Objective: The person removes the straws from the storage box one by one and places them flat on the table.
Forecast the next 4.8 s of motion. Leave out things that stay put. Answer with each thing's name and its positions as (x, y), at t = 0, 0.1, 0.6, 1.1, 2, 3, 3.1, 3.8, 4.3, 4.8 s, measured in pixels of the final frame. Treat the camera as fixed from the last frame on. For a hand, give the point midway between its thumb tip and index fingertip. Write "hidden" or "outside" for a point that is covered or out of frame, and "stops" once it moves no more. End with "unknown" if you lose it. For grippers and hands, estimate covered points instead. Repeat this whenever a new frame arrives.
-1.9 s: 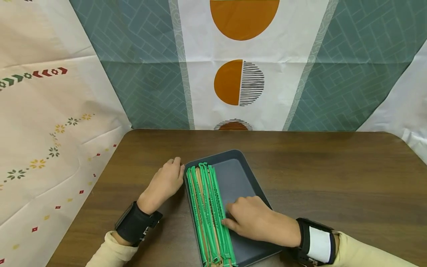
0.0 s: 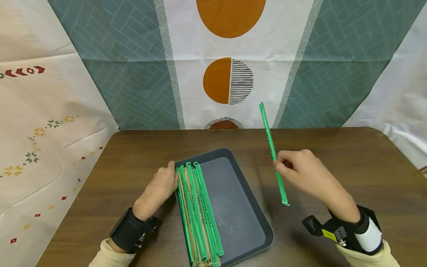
green wrapped straw: (274, 154) (284, 155) (305, 170) (305, 178) (306, 182) (302, 187) stops
right hand: (276, 168) (285, 167) (308, 175) (308, 181) (311, 192) (253, 178) (239, 185) (205, 216) (210, 215) (215, 214)

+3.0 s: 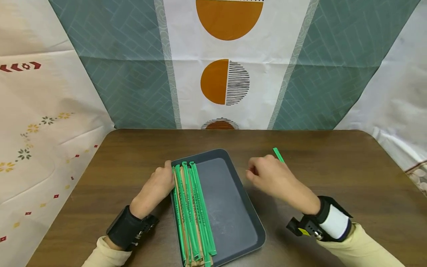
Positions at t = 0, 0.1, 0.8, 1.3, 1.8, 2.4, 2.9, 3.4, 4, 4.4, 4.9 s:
green wrapped straw: hidden hidden hidden (211, 203) (215, 199) (239, 193) (298, 178) (305, 185) (306, 181) stops
gray storage tray: (217, 208) (216, 207) (216, 206) (215, 206) (215, 206) (214, 205) (213, 203) (211, 198) stops
right hand: (248, 177) (235, 183) (201, 214) (206, 213) (211, 212) (241, 200) (299, 189) (306, 194) (269, 190) (224, 218) (223, 223)

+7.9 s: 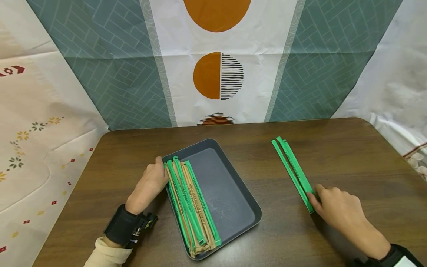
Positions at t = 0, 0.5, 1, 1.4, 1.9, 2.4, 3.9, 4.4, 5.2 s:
green wrapped straw: (203, 202) (203, 202) (203, 202) (202, 201) (205, 198) (206, 195) (296, 172) (294, 173) (291, 170)
right hand: (313, 201) (298, 186) (228, 207) (209, 227) (216, 227) (216, 221) (305, 197) (307, 196) (226, 211)

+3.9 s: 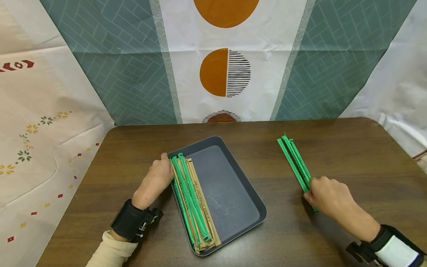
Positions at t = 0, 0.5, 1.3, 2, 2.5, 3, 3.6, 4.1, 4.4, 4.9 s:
brown paper-wrapped straw: (204, 202) (204, 202) (204, 202) (208, 201) (219, 180) (257, 155) (296, 172) (296, 176) (293, 179) (293, 179)
right hand: (312, 196) (313, 195) (231, 209) (217, 230) (231, 210) (267, 183) (302, 195) (303, 203) (288, 197) (224, 211)

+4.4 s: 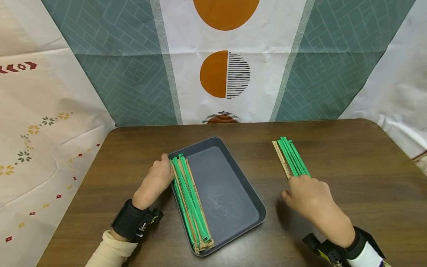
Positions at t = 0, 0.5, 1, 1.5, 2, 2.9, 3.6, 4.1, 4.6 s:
green wrapped straw: hidden (190, 200) (190, 200) (189, 199) (194, 188) (263, 173) (290, 172) (285, 173) (283, 173)
right hand: (288, 197) (223, 212) (211, 231) (203, 231) (209, 216) (274, 192) (300, 198) (295, 199) (284, 197)

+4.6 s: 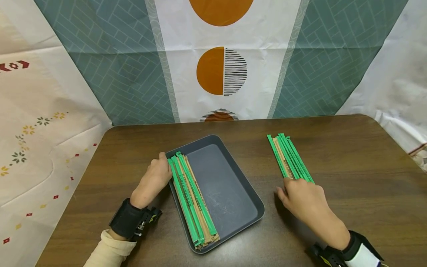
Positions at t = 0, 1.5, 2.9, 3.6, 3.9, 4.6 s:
green wrapped straw: (196, 194) (200, 188) (287, 170) stops
right hand: (282, 194) (212, 218) (298, 196) (274, 187) (237, 195) (219, 218)

